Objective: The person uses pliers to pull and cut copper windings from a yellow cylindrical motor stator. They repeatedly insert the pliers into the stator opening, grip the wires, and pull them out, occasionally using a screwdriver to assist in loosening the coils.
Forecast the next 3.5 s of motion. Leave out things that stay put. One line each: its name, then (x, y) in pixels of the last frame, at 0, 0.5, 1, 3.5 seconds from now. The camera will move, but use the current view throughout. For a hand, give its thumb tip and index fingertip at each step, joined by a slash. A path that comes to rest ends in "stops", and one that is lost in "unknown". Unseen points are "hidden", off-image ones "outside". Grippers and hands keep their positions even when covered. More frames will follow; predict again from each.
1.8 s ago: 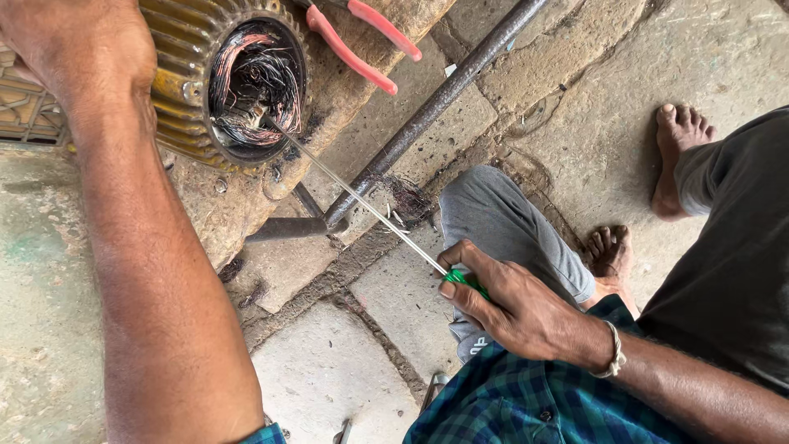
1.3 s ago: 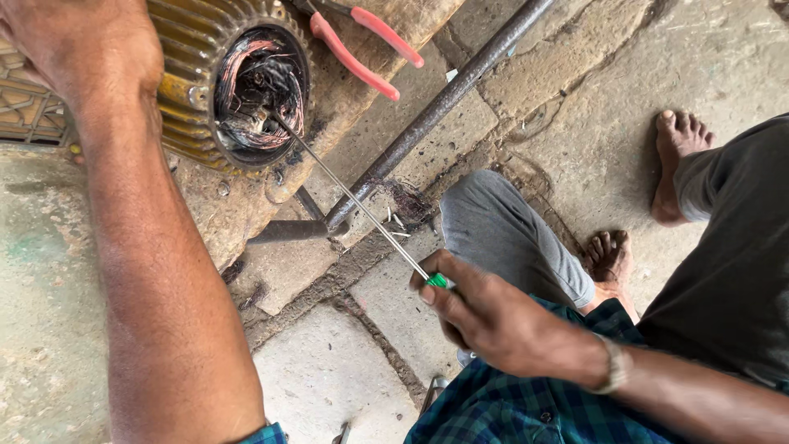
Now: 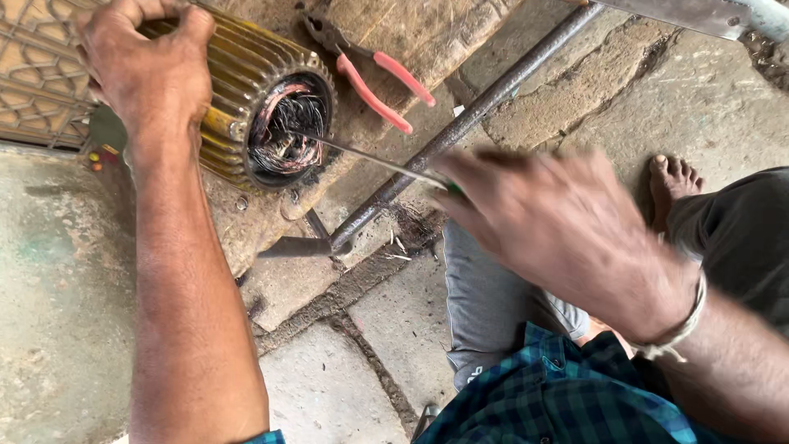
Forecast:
yellow ribbed motor stator: (247, 99) (249, 94) (252, 94) (263, 92)
green-handled screwdriver: (413, 174) (409, 244) (390, 220) (364, 28)
red-handled pliers: (367, 72) (367, 72) (367, 72) (386, 154)
left hand: (204, 22)/(185, 28) (210, 4)/outside outside/(167, 1) (210, 20)/(181, 21)
right hand: (449, 207)/(450, 162) (442, 294)/(435, 270) (428, 282)/(425, 236) (415, 183)/(404, 156)

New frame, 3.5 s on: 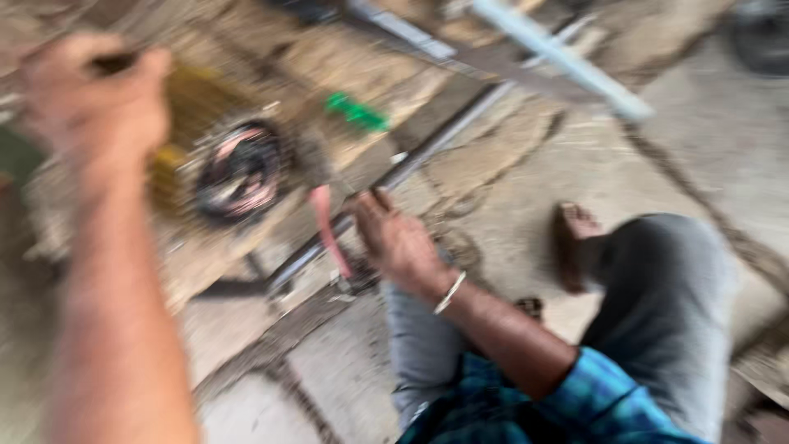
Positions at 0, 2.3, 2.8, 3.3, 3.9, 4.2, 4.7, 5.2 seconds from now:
yellow ribbed motor stator: (207, 142) hidden (223, 129) (209, 141) (208, 144) (207, 142) (207, 144) (199, 143)
red-handled pliers: (330, 203) (318, 189) (310, 210) (308, 190) (317, 206) (313, 210) (292, 191) (296, 202)
right hand: (358, 232)/(348, 206) (342, 222)/(333, 201) (331, 217)/(332, 213) (321, 209)/(339, 209) (340, 241)/(326, 206) (334, 249)/(330, 218) (331, 222)/(323, 191) (319, 235)/(324, 236)

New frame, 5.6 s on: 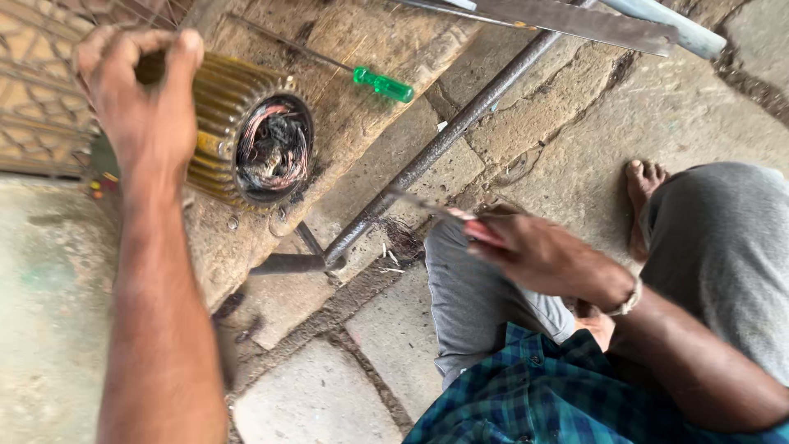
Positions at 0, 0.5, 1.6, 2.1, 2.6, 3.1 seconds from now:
yellow ribbed motor stator: (229, 126) (214, 130) (222, 126) (198, 150) (214, 134) (218, 132)
red-handled pliers: (456, 217) (491, 201) (453, 230) (445, 241) (440, 246) (440, 250)
left hand: (194, 57)/(174, 54) (204, 178)/(157, 81) (207, 54)/(124, 45) (150, 93)/(47, 86) (206, 82)/(110, 46) (157, 51)/(129, 48)
right hand: (473, 246)/(478, 241) (499, 233)/(505, 215) (470, 257)/(487, 252) (460, 267)/(475, 256) (459, 273)/(467, 249) (457, 277)/(468, 263)

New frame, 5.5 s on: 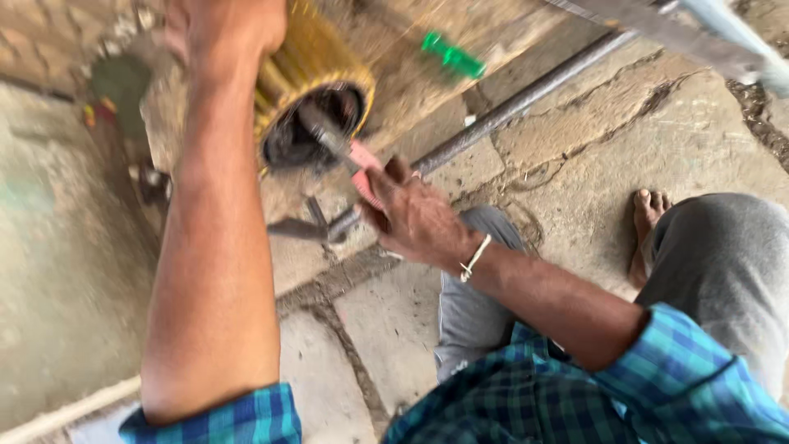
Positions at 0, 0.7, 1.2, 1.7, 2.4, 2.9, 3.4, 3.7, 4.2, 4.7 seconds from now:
yellow ribbed motor stator: (296, 76) (285, 82) (281, 79) (278, 79) (284, 89) (275, 87) stops
red-handled pliers: (353, 155) (341, 163) (349, 161) (345, 172) (359, 171) (375, 194) (350, 180) (345, 160) (334, 164) (334, 164)
left hand: outside outside outside outside outside (256, 0)/outside (245, 2)/outside outside outside (241, 1)/outside
right hand: (362, 199)/(363, 164) (346, 191)/(352, 202) (360, 204)/(372, 203) (363, 193)/(347, 205) (352, 221)/(354, 193) (381, 242)/(406, 246) (363, 224)/(375, 214) (343, 157)/(329, 178) (340, 201)/(346, 176) (337, 183)/(331, 199)

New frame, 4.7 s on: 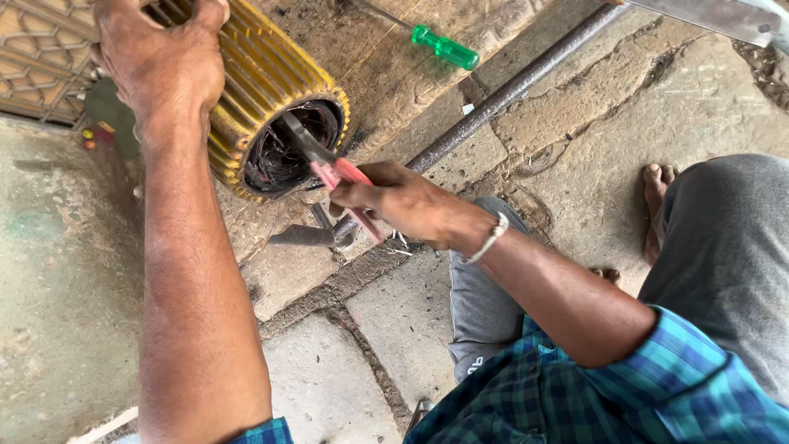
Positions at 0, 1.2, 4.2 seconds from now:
left hand: (220, 11)/outside (222, 7)/outside (201, 13)/outside
right hand: (338, 191)/(333, 207) (354, 209)/(362, 212) (315, 160)/(319, 184)

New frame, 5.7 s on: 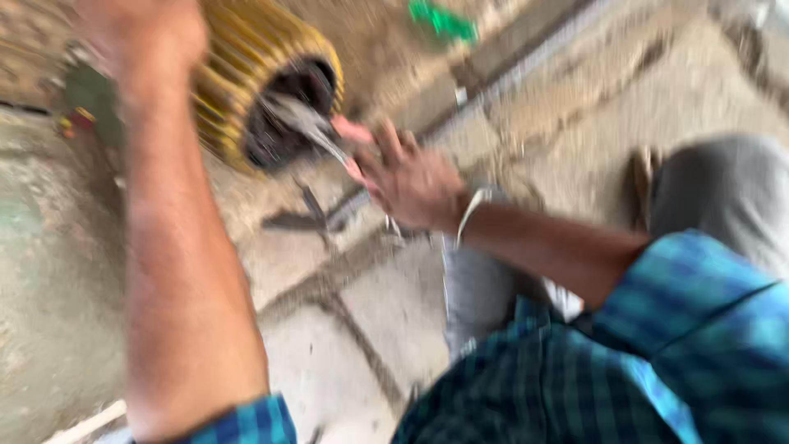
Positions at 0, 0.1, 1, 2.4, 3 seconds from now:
yellow ribbed motor stator: (256, 74) (255, 74) (248, 84) (214, 114) (229, 121)
red-handled pliers: (339, 142) (335, 142) (326, 156) (322, 215) (304, 194)
left hand: outside outside outside (170, 45)/(105, 21) (188, 28)/(94, 24)
right hand: (373, 190)/(358, 161) (377, 193)/(351, 176) (343, 170)/(331, 191) (336, 261)/(353, 255) (314, 235)/(334, 232)

